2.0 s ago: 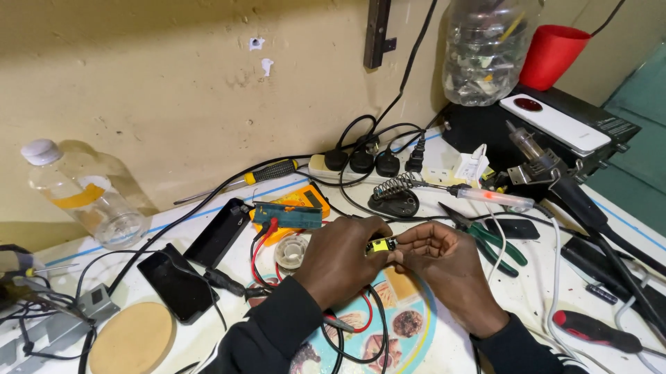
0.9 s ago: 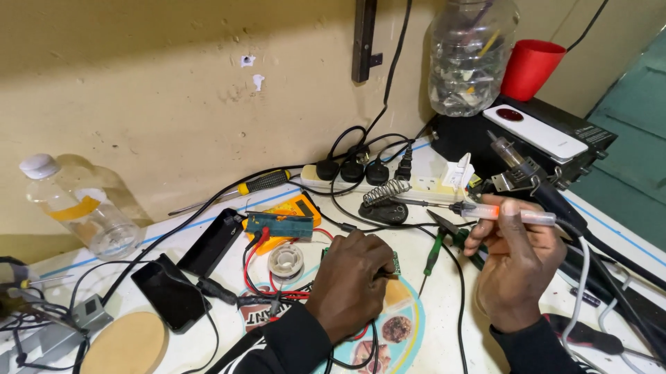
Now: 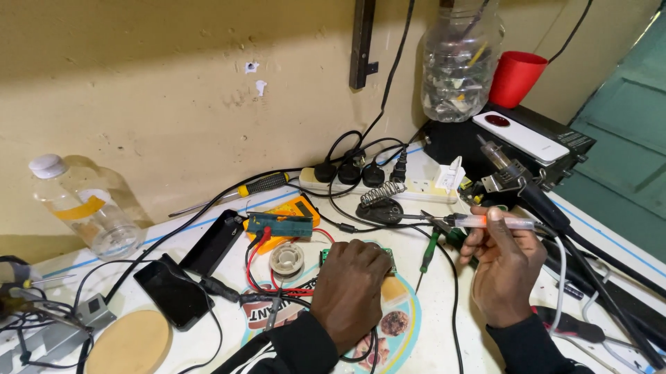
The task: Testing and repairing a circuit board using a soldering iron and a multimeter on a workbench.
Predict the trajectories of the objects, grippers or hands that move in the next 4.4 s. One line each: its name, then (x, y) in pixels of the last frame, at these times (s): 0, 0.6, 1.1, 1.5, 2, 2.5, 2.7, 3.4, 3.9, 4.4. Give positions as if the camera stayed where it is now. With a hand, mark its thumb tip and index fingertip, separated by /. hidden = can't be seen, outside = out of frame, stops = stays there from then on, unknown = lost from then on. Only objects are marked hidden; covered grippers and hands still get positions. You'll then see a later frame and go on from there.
soldering iron: (468, 220) (466, 221) (471, 216) (433, 230) (450, 227) (471, 251) (471, 255) (467, 258) stops
solder wire spool: (286, 259) (298, 261) (299, 221) (368, 265) (356, 278) hidden hidden hidden hidden hidden
left hand: (377, 273)/(386, 272) (304, 275)/(297, 257) (312, 215)/(310, 206) (383, 268)/(384, 251) (375, 268)/(367, 274) (382, 278)/(376, 273) (383, 278)/(374, 276) stops
right hand: (494, 210)/(475, 210) (490, 212)/(473, 214) (477, 215)/(459, 205) (408, 255)/(416, 226) (468, 233)/(444, 216) (487, 237)/(486, 246) (484, 240)/(485, 250) (483, 244)/(485, 250) stops

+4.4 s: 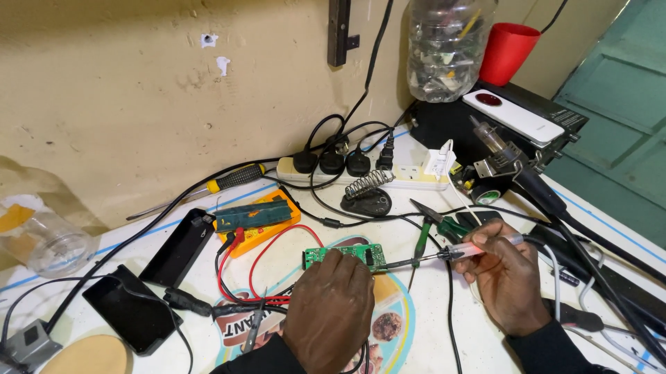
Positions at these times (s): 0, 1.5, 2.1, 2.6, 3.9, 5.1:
right hand: (479, 237)/(481, 243) (481, 246)/(479, 249) (483, 254)/(472, 255) (492, 249)/(484, 246) (468, 243)/(466, 250) (466, 252)/(462, 251)

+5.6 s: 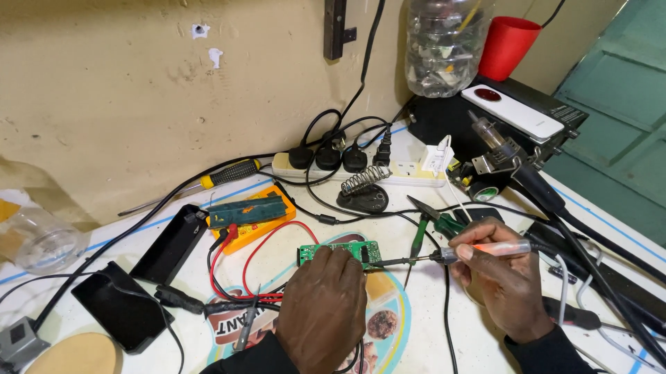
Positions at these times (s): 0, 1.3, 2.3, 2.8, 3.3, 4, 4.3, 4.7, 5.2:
green circuit board: (340, 251) (340, 251) (340, 251) (340, 251) (340, 251) (364, 251) (355, 282) (350, 292) (322, 265)
soldering iron: (458, 253) (460, 258) (458, 259) (458, 258) (460, 255) (427, 260) (443, 250) (422, 249) (440, 247)
left hand: (365, 275)/(358, 275) (366, 273)/(359, 271) (366, 277)/(360, 272) (365, 283)/(359, 284) (366, 285)/(353, 275) (362, 262)/(363, 238) (374, 263)/(370, 251) (362, 266)/(356, 241) (344, 245)/(339, 238)
right hand: (462, 248)/(457, 249) (466, 256)/(456, 252) (463, 256)/(453, 253) (465, 255)/(455, 252) (467, 248)/(454, 246) (390, 273)/(389, 233) (396, 277)/(411, 229) (394, 268)/(396, 222) (453, 246)/(435, 225)

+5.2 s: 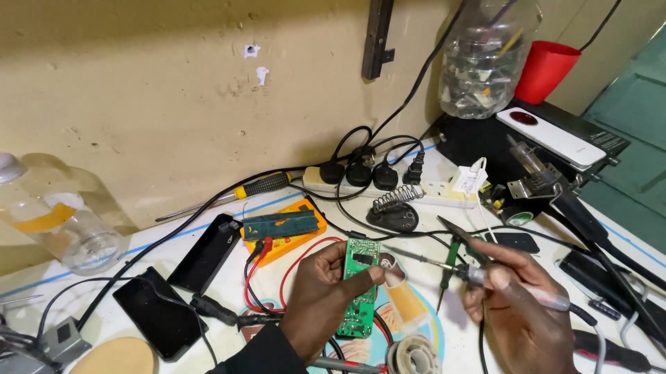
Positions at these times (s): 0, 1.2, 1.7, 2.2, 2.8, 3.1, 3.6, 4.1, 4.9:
soldering iron: (481, 277) (478, 281) (475, 288) (476, 283) (478, 286) (476, 284) (473, 286) stops
left hand: (383, 270)/(376, 262) (382, 267)/(361, 249) (377, 267)/(348, 254) (379, 267)/(340, 268) (380, 271)/(359, 264) (380, 269)/(343, 278) (379, 269)/(361, 273) (377, 270)/(348, 274) (377, 271)/(330, 279)
right hand: (496, 279)/(474, 254) (487, 283)/(477, 276) (477, 290)/(471, 275) (482, 283)/(474, 277) (482, 284)/(476, 276) (482, 283)/(475, 275) (477, 292)/(470, 273) (476, 291)/(468, 274) (469, 296)/(464, 283)

